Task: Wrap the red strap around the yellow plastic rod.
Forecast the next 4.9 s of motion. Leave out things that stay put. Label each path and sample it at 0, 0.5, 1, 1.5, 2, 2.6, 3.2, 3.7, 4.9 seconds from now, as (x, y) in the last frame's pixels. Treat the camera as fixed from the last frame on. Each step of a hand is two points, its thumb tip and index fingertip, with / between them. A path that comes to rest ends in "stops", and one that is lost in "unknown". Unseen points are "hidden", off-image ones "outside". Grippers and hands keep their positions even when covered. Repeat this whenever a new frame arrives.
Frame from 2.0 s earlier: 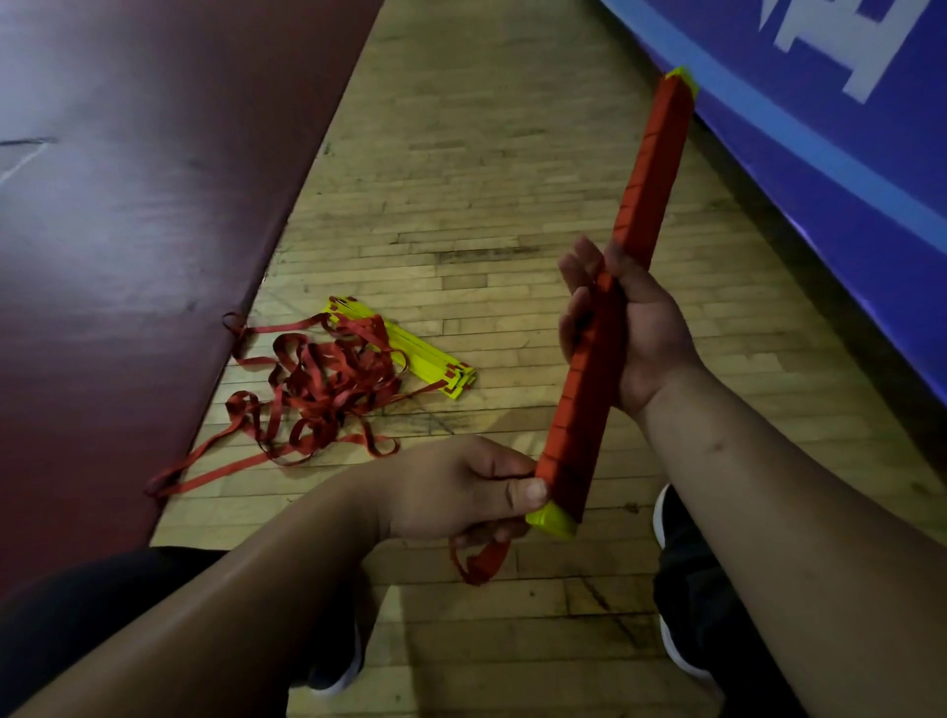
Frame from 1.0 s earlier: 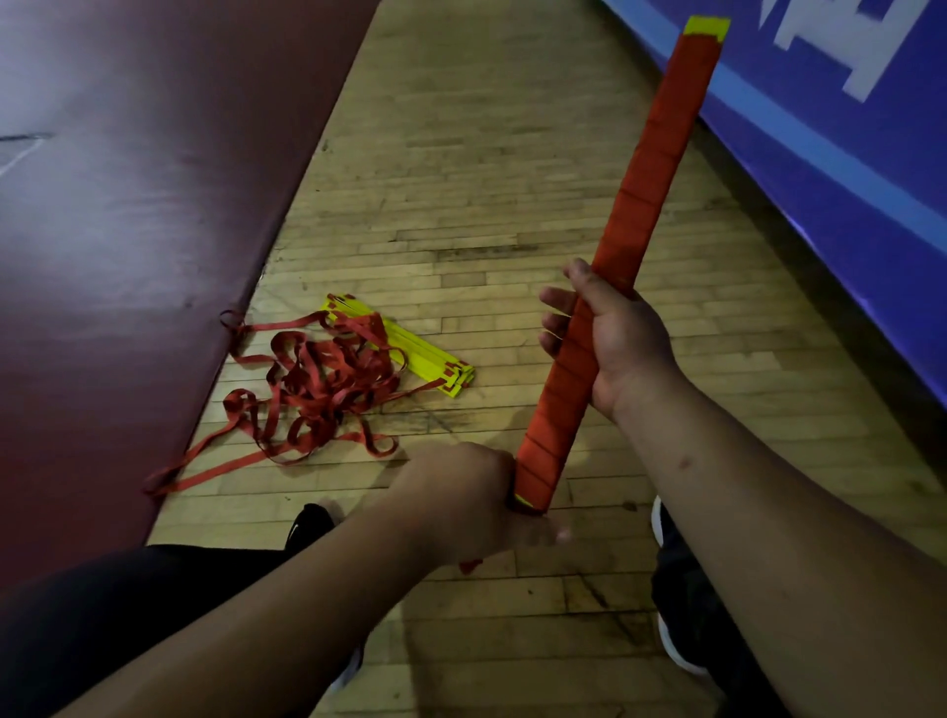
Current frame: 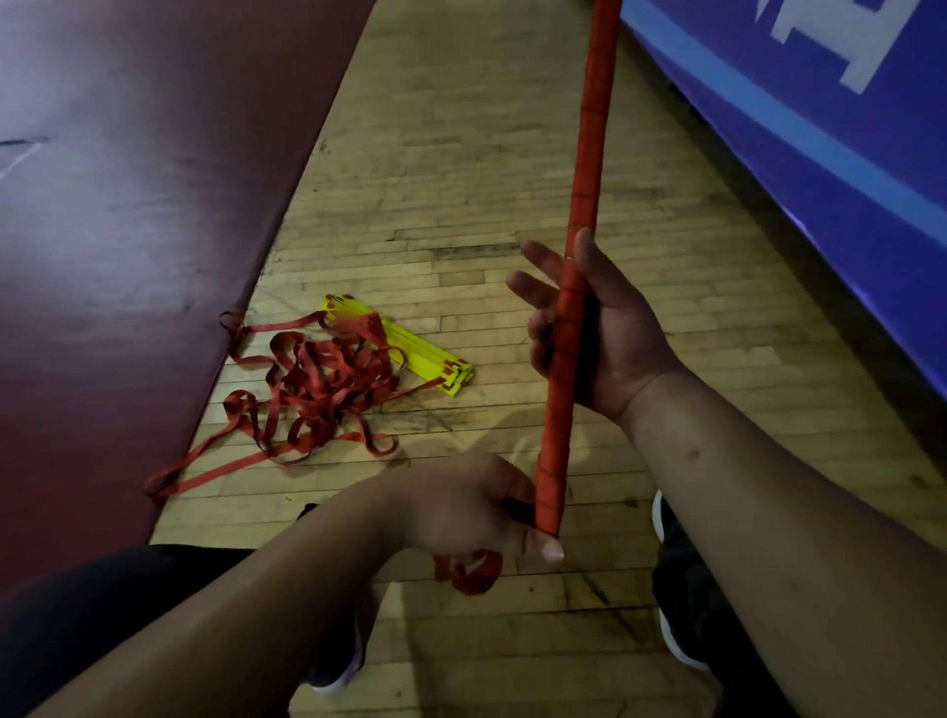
yellow slat bundle wrapped in red strap: (579, 259) (548, 259) (572, 280) (585, 297) (573, 287) (573, 315) (562, 291) (571, 309) (572, 294)
left hand: (561, 552)/(536, 539) (529, 539)/(513, 517) (569, 507)/(520, 515) (567, 533)/(566, 540) (573, 523)/(536, 529) (538, 548)/(524, 565) (522, 516)/(509, 515) (559, 498)/(509, 511) (535, 513)/(529, 516)
right hand: (577, 236)/(522, 255) (508, 280)/(501, 290) (532, 274)/(533, 283) (604, 244)/(518, 259) (569, 248)/(521, 278) (560, 258)/(515, 270) (521, 288)/(517, 284) (544, 276)/(531, 283) (538, 265)/(524, 280)

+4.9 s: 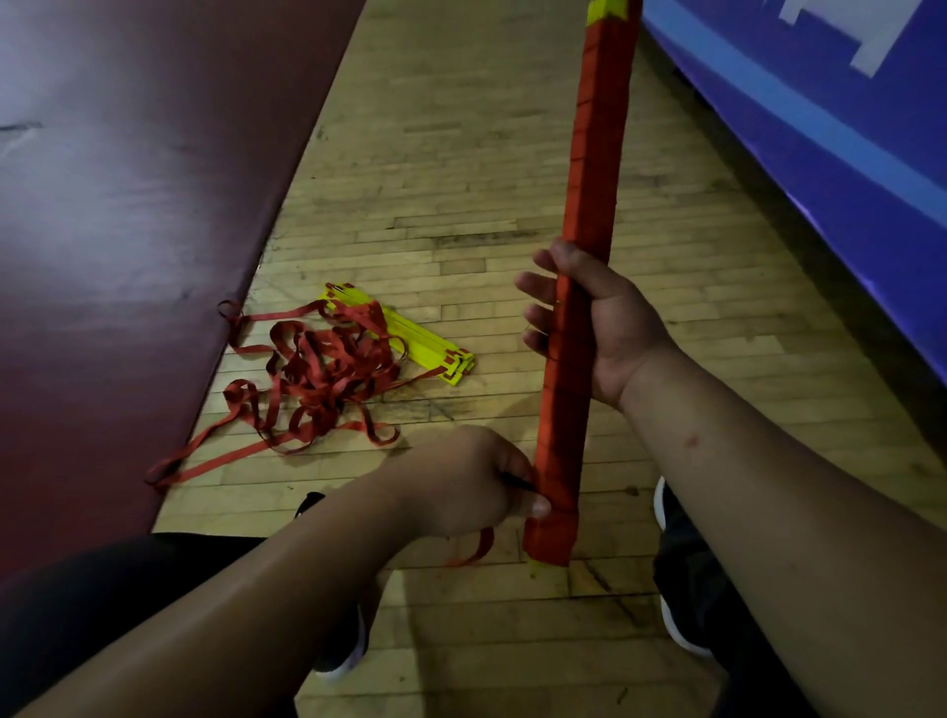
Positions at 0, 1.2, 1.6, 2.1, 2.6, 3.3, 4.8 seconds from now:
yellow slat bundle wrapped in red strap: (582, 278) (574, 325) (569, 299) (553, 293) (564, 292) (588, 298) (573, 315)
left hand: (542, 501)/(536, 503) (582, 521)/(559, 540) (573, 515)/(569, 520) (541, 504)/(538, 502) (557, 492)/(526, 504) (567, 521)/(559, 515) (575, 518)/(512, 514)
right hand: (546, 248)/(532, 264) (596, 223)/(505, 250) (573, 231)/(524, 246) (531, 257)/(516, 267) (549, 244)/(524, 258) (595, 216)/(527, 232) (550, 252)/(520, 251)

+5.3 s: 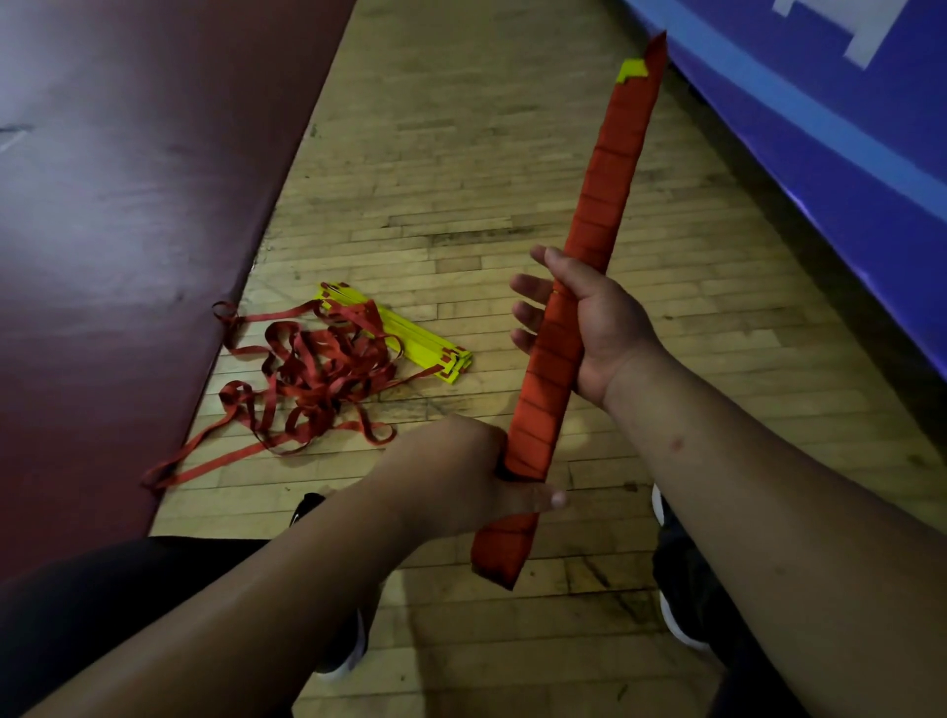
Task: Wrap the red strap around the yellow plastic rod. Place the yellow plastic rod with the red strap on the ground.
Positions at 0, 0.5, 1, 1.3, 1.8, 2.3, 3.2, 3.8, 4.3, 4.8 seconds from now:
yellow slat bundle wrapped in red strap: (564, 321) (570, 321) (585, 321) (575, 314) (528, 308) (501, 370) (513, 493) (513, 493) (511, 512) (511, 512)
left hand: (561, 497)/(485, 485) (553, 492)/(510, 486) (565, 508)/(540, 508) (552, 493)/(544, 495) (459, 472)/(478, 468) (458, 471)/(466, 467) (478, 564)/(473, 570) (481, 563)/(474, 561) (427, 457)/(426, 426) (425, 474)/(430, 426)
right hand: (539, 256)/(525, 256) (573, 236)/(542, 245) (609, 212)/(551, 221) (577, 227)/(547, 243) (514, 250)/(502, 267) (508, 341)/(496, 338) (515, 494)/(510, 488) (522, 484)/(520, 488) (471, 400)/(472, 403) (448, 361)/(447, 353)

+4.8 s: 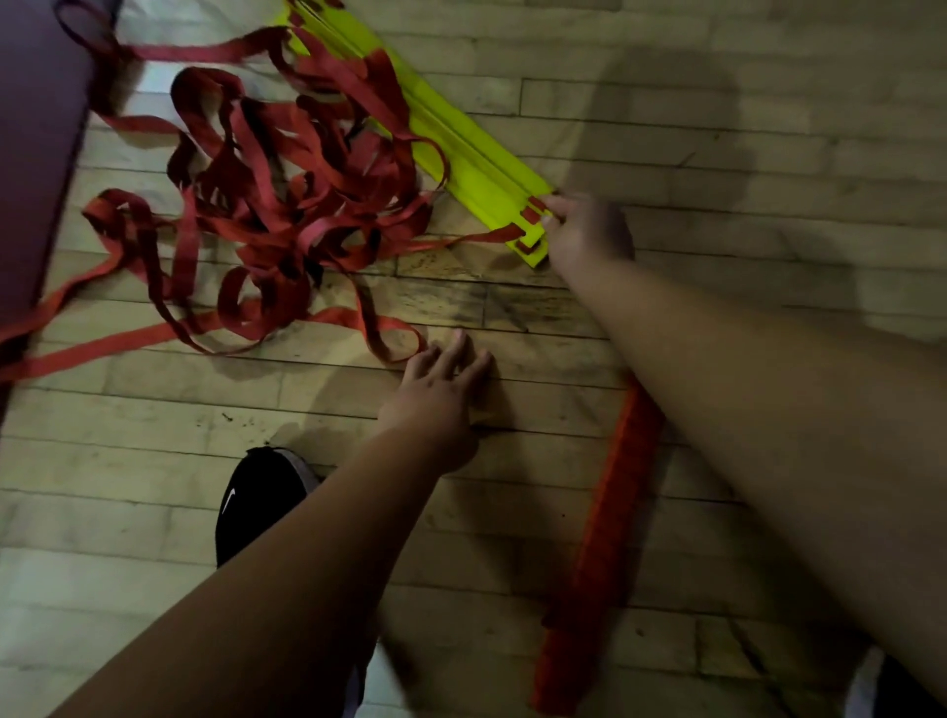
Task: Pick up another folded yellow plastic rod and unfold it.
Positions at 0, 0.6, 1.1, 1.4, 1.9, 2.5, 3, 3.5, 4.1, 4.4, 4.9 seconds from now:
folded yellow slats with loose red strap: (426, 126) (442, 286) (462, 293) (494, 333) hidden hidden hidden hidden hidden hidden hidden
left hand: (473, 430)/(489, 344) (484, 375)/(461, 360) (484, 325)/(448, 335) (489, 371)/(486, 370) (573, 391)/(552, 453) unknown
right hand: (541, 218)/(537, 199) (504, 439)/(517, 411) (486, 378)/(510, 374) (493, 413)/(520, 408) (642, 482)/(671, 448) unknown

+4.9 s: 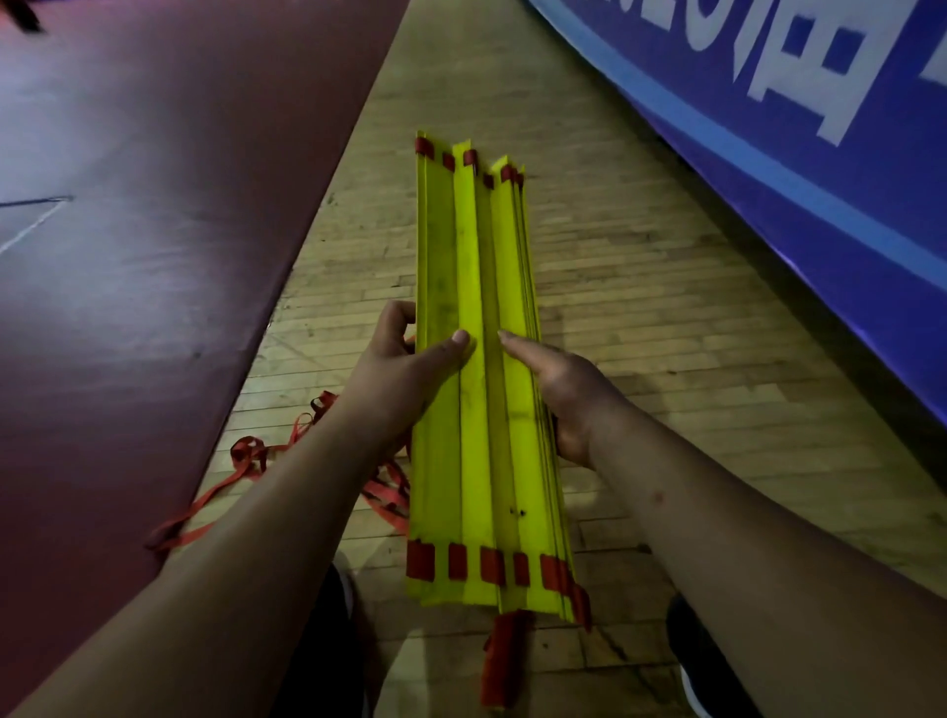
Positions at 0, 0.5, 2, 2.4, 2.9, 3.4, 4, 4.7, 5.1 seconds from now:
folded yellow slats with loose red strap: (479, 378) (486, 363) (497, 405) (481, 409) (467, 426) (483, 437) (498, 440) stops
left hand: (463, 335)/(443, 321) (479, 352)/(450, 332) (469, 357)/(475, 337) (406, 311)/(406, 320) (318, 270)/(302, 293) (321, 311)/(308, 328) (307, 294)/(305, 309) (322, 289)/(335, 306) (331, 291)/(348, 307)
right hand: (491, 328)/(492, 344) (502, 357)/(492, 357) (471, 351)/(463, 371) (444, 441)/(467, 414) (469, 465)/(460, 437) (467, 456)/(476, 437) (494, 466)/(488, 429) (490, 470)/(476, 419) (498, 473)/(481, 420)

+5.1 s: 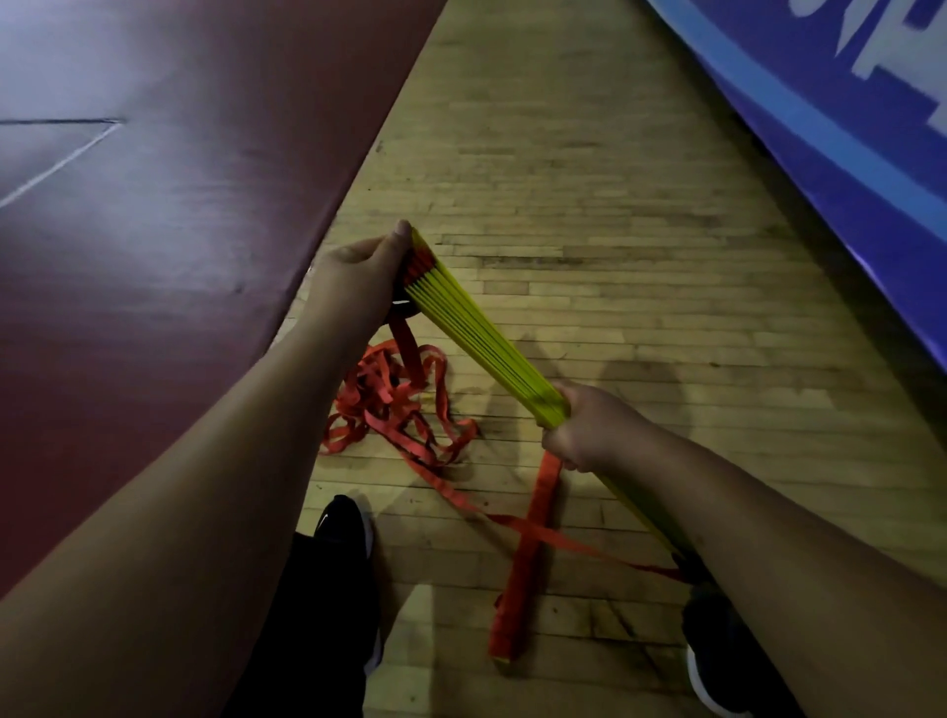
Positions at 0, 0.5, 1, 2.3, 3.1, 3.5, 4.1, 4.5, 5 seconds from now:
folded yellow slats with loose red strap: (547, 404) (548, 400) (561, 391) (607, 395) (636, 404) (642, 366) (650, 353) (649, 361) (585, 404)
left hand: (408, 227)/(420, 248) (426, 229)/(424, 227) (420, 202)/(388, 249) (522, 307)/(515, 340) (568, 516)/(575, 529) (609, 538)/(571, 528) (635, 520)/(618, 519) (627, 478)/(588, 488) (490, 238)/(439, 191)
right hand: (549, 437)/(534, 383) (539, 432)/(530, 382) (547, 408)/(543, 389) (562, 368)/(569, 372) (604, 356)/(605, 362) (598, 340)/(605, 349) (622, 288)/(628, 305) (618, 319)/(629, 326) (549, 415)/(554, 403)

